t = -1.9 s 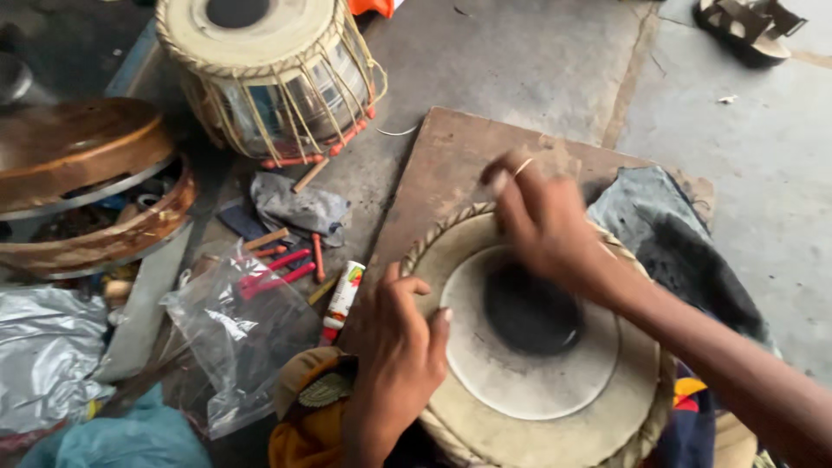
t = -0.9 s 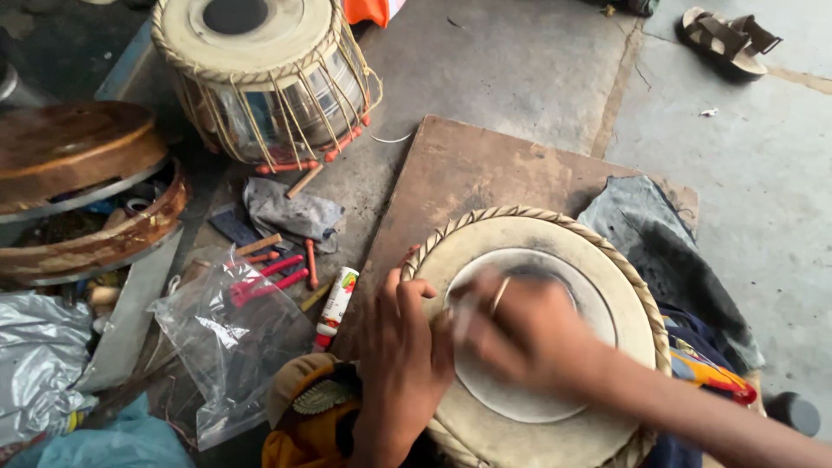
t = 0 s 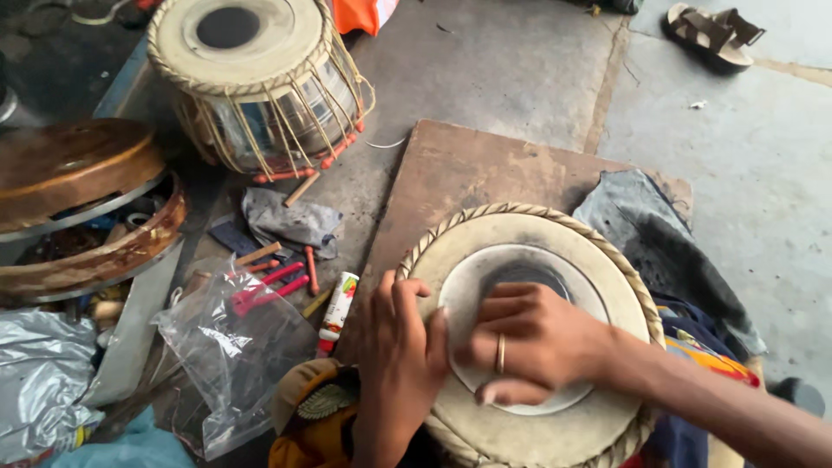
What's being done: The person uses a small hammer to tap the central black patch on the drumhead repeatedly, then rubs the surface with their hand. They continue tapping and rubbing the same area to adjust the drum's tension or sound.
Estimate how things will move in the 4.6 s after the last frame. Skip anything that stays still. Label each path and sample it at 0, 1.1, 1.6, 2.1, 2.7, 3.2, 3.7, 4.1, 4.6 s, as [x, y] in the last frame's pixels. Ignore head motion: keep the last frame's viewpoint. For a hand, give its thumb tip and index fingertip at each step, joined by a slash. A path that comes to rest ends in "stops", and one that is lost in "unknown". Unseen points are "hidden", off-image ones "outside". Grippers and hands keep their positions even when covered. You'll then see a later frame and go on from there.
right hand: [479, 356]/[489, 330] [495, 201]/[501, 196] [479, 226]/[486, 196] [476, 257]/[484, 212] [453, 401]/[441, 331] [444, 385]/[434, 320] [462, 313]/[467, 283] [461, 413]/[478, 384] [456, 413]/[470, 398]

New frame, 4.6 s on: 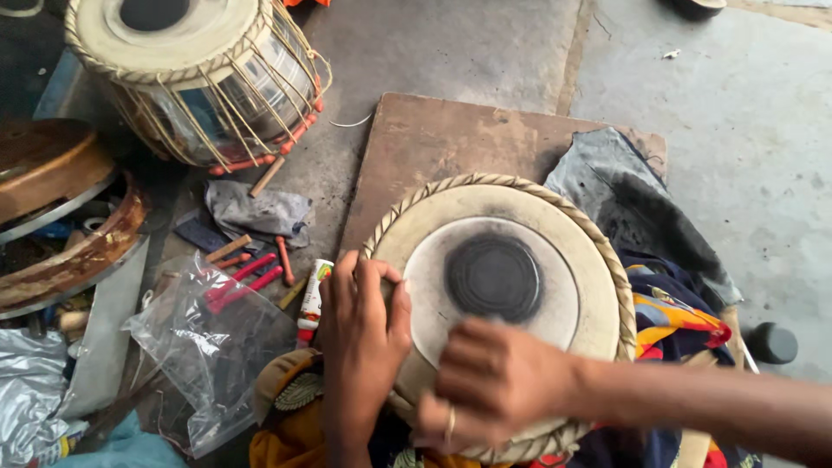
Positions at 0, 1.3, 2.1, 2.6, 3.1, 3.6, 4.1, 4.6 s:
right hand: [429, 390]/[440, 376] [437, 210]/[458, 204] [408, 257]/[410, 216] [445, 231]/[442, 214] [441, 221]/[456, 205] [464, 212]/[483, 193] [513, 211]/[510, 208] [493, 225]/[492, 241]

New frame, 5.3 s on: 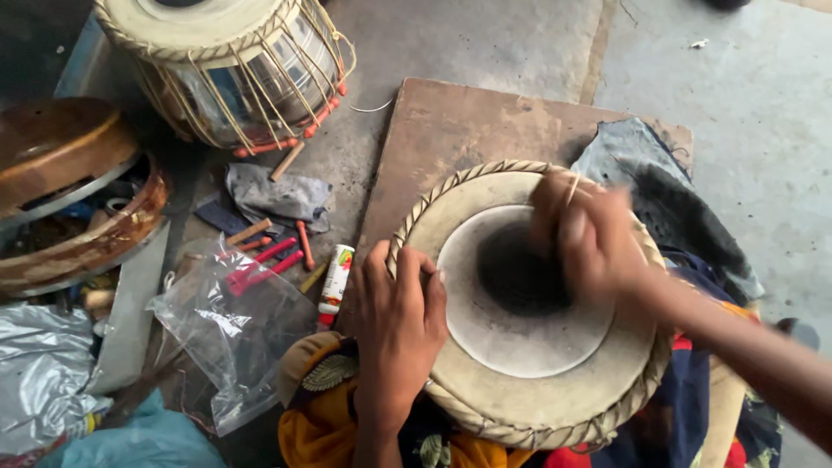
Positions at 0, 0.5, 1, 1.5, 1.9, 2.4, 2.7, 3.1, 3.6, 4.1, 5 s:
right hand: [556, 217]/[547, 229] [566, 144]/[550, 190] [560, 147]/[552, 184] [531, 163]/[534, 177] [496, 225]/[500, 220] [496, 303]/[500, 273] [515, 260]/[511, 264] [552, 164]/[548, 176] [560, 162]/[556, 179] [522, 188]/[525, 187] [471, 400]/[473, 348]

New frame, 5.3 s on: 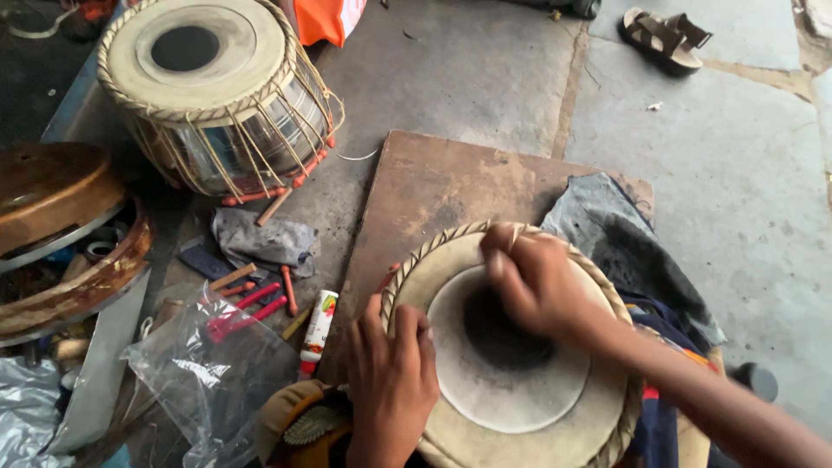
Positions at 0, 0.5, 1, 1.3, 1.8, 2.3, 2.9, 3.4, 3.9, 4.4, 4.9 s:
small black polishing stone: hidden hidden hidden hidden hidden hidden hidden hidden hidden [506, 242] [502, 226]
left hand: [425, 332]/[415, 322] [417, 335]/[409, 320] [417, 329]/[409, 317] [417, 328]/[409, 315] [420, 328]/[410, 317] [422, 328]/[410, 319] [418, 329]/[403, 310] stops
right hand: [494, 263]/[493, 264] [498, 253]/[498, 253] [504, 253]/[497, 250] [470, 431]/[461, 384] [477, 463]/[470, 430] [462, 435]/[470, 410] outside/[408, 444] [448, 385]/[441, 367] [472, 322]/[477, 303] [478, 259]/[489, 238] [482, 238]/[480, 199]

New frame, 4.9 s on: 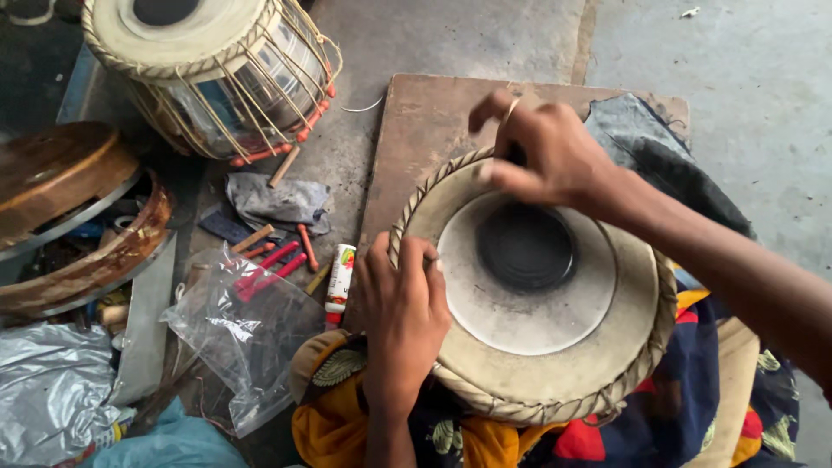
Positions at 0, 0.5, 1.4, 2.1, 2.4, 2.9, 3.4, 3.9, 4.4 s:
tabla drum with cream head, black patch and braided rim: [529, 277] [526, 273] [534, 267] [501, 278] [504, 274] stops
small black polishing stone: [515, 155] [507, 182] [558, 221] hidden hidden hidden hidden hidden hidden
left hand: [431, 269]/[422, 253] [436, 262]/[424, 250] [532, 234]/[530, 199] [497, 159]/[518, 115] [520, 177]/[564, 138] [499, 130]/[513, 110] [455, 124]/[466, 111] [464, 143]/[473, 124] [482, 161]/[494, 110]
right hand: [493, 169]/[489, 129] [472, 205]/[475, 174] [568, 215]/[591, 126] [577, 192]/[573, 158] [567, 200]/[555, 164] [571, 191]/[569, 150] [571, 195]/[566, 170] [569, 185]/[569, 152] [569, 187]/[554, 159]

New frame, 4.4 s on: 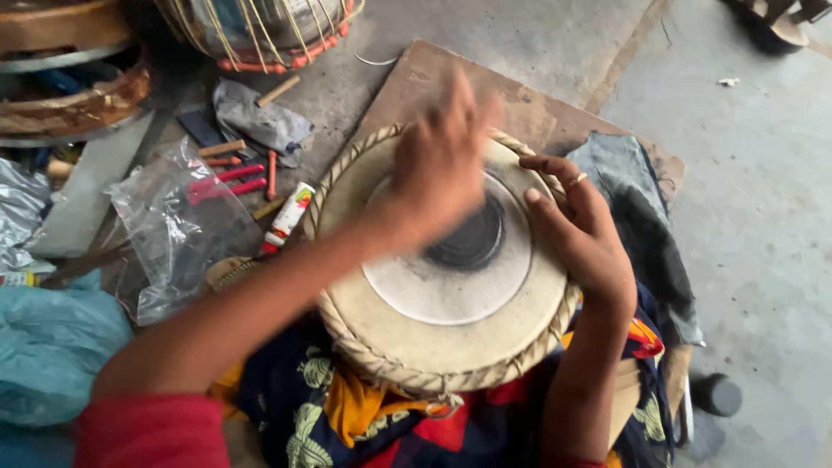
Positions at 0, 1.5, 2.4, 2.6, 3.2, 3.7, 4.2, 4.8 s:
left hand: [463, 144]/[489, 96] [470, 192]/[490, 163] [426, 95]/[435, 67] [488, 207]/[511, 184] [486, 153]/[493, 123] [490, 125]/[508, 108] [514, 162]/[512, 170] [427, 110]/[433, 108]
right hand: [533, 195]/[530, 165] [524, 198]/[520, 177] [532, 199]/[533, 172] [531, 202]/[530, 171] [533, 203]/[532, 179] [537, 196]/[543, 178] [557, 199]/[546, 181] [539, 201]/[538, 187]

